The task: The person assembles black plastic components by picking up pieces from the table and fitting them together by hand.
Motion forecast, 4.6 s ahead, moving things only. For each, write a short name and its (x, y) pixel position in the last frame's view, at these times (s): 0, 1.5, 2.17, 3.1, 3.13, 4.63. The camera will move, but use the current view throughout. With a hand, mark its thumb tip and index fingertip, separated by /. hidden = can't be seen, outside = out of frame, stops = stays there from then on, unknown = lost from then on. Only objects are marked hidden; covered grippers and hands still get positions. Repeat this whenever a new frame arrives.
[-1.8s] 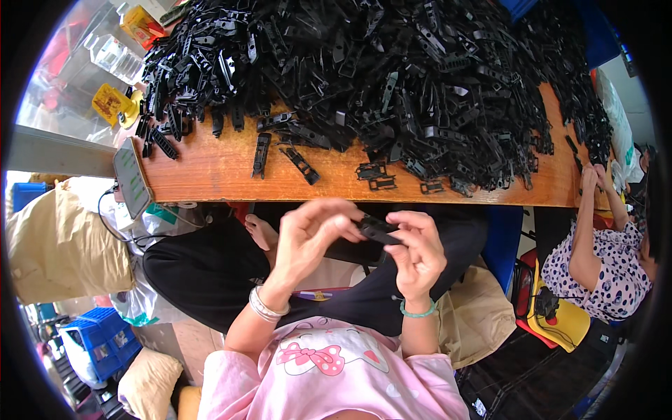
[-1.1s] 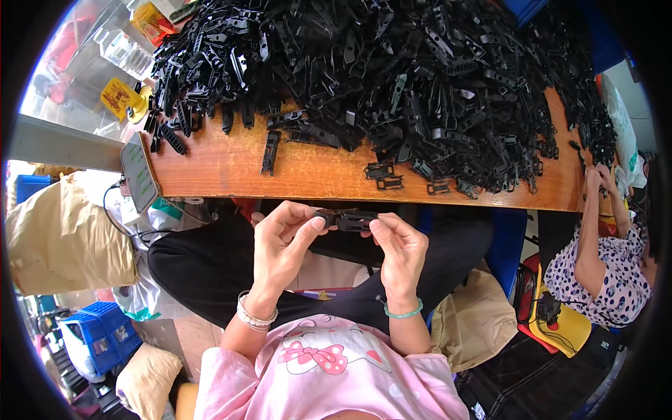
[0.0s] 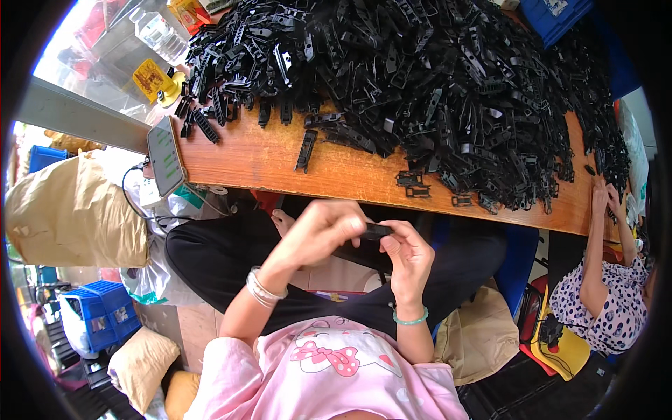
black ribbed plastic clip: (374, 231) (347, 248) hidden hidden hidden hidden
small black plastic buckle frame: (418, 191) (418, 191) (418, 191) (418, 191) (418, 191) (379, 251)
left hand: (358, 209)/(350, 219) (314, 218)/(314, 204) (254, 137)/(241, 125) (185, 105)/(182, 104) (186, 105)/(181, 106) (363, 243)/(385, 214)
right hand: (379, 238)/(381, 221) (365, 247)/(362, 232) (375, 240)/(370, 233) (378, 244)/(371, 239) (378, 245)/(371, 240) (393, 258)/(380, 252)

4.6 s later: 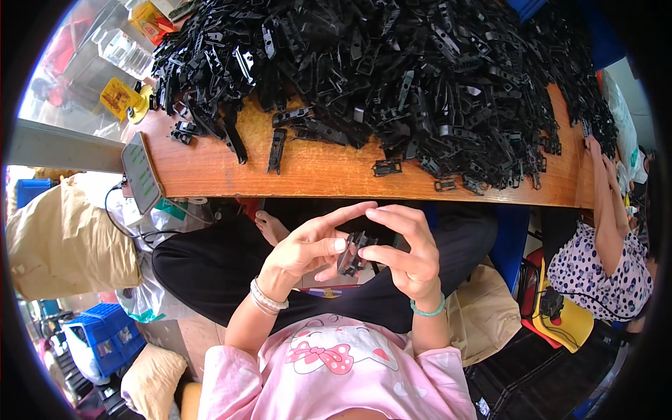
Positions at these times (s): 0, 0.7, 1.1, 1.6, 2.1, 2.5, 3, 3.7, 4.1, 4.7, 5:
black ribbed plastic clip: (351, 255) (350, 244) (350, 264) (329, 272) (331, 271) (348, 270) (324, 276) (338, 245) (340, 243) hidden hidden
black slotted plastic strip: hidden hidden hidden hidden hidden hidden hidden (194, 149) (194, 149) (195, 140) (163, 138)
left hand: (345, 242)/(367, 208) (341, 230)/(344, 224) (309, 200)/(317, 206) (201, 282)/(205, 278) (124, 246)/(116, 248) (79, 205)/(75, 203) (181, 141)/(184, 126) (178, 117)/(182, 111) (178, 145)/(180, 136) (177, 149)/(179, 141) (165, 146)/(163, 138)
right hand: (378, 253)/(363, 248) (360, 258)/(369, 251) (363, 278)/(375, 273) (339, 270)/(335, 266) (348, 269)/(344, 267) (355, 273)/(355, 272) (336, 282)/(332, 277) (347, 253)/(343, 246) (348, 251)/(343, 246) (152, 276)/(146, 265) (189, 228)/(184, 218)

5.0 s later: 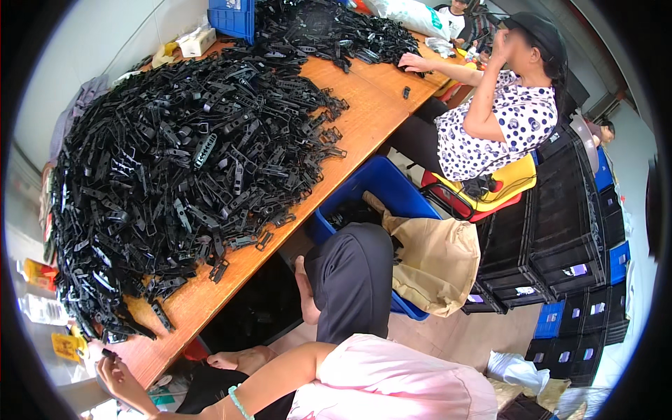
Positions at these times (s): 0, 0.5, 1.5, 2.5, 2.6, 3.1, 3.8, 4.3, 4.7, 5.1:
black ribbed plastic clip: hidden hidden (219, 329) (234, 318) (235, 317) (235, 320) (235, 337) (234, 327) (240, 329) hidden
black slotted plastic strip: (109, 356) (134, 353) (212, 335) hidden hidden hidden hidden hidden hidden hidden
black plastic clip lever: hidden hidden hidden hidden hidden hidden (222, 317) (223, 318) (236, 325) hidden
left hand: (115, 360)/(109, 355) (156, 336)/(148, 331) (216, 341)/(210, 333) (215, 325)/(214, 321) (201, 321)/(199, 316) (145, 294)/(142, 276) (217, 319)/(220, 314) (241, 340)/(220, 315) (248, 344)/(235, 326) (229, 314)/(220, 304)
right hand: (155, 396)/(149, 392) (186, 326)/(179, 322) (225, 318)/(223, 321) (245, 319)/(237, 308) (247, 317)/(238, 307) (248, 319)/(239, 308) (242, 331)/(230, 321) (244, 326)/(234, 311) (249, 325)/(238, 314) (233, 274)/(229, 267)

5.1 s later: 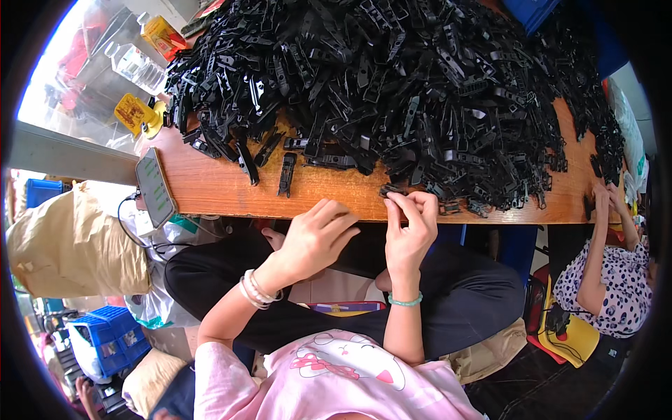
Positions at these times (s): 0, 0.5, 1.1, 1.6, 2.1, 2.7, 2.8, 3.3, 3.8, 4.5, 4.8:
small black plastic buckle frame: (393, 192) (387, 192) (368, 178) stops
small black plastic buckle frame: (449, 207) (449, 207) (401, 201) (385, 207) (384, 205) (331, 236) hidden hidden hidden hidden hidden
black ribbed plastic clip: hidden hidden hidden hidden (186, 146) (325, 237) (322, 238) (354, 220) (347, 231) (338, 233) (365, 220)
black slotted plastic strip: (287, 174) (287, 174) (287, 174) (287, 174) (287, 174) (287, 174) (287, 174) (287, 173) (336, 229) hidden hidden
left hand: (352, 231)/(356, 217) (376, 199)/(377, 188) (367, 201)/(366, 185) (223, 171)/(224, 168) (198, 153)/(191, 152) (322, 250)/(320, 217) (324, 250)/(324, 223) (291, 179)/(280, 173) (310, 210)/(340, 215) (348, 236)/(339, 240) (293, 178)/(289, 180)
right hand: (390, 202)/(395, 194) (394, 202)/(393, 199) (399, 206)/(397, 201) (382, 215)/(382, 211) (376, 216)/(380, 213) (331, 252)/(329, 239) (330, 255)/(327, 240) (356, 237)/(358, 226) (358, 236)/(358, 236) (351, 240)/(354, 227) (378, 227)/(377, 214)

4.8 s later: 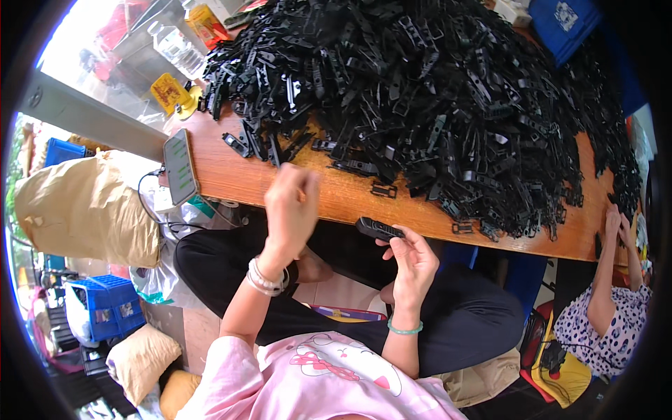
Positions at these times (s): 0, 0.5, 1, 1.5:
black ribbed plastic clip: (379, 229) (361, 232) (352, 248) (350, 257)
black plastic clip lever: (276, 150) (273, 180) (348, 232) (349, 249)
left hand: (315, 179)/(311, 180) (276, 183)/(273, 175) (341, 253)/(344, 225) (342, 270)/(346, 243)
right hand: (390, 237)/(391, 224) (370, 241)/(372, 224) (361, 255)/(368, 235) (359, 263)/(364, 241)

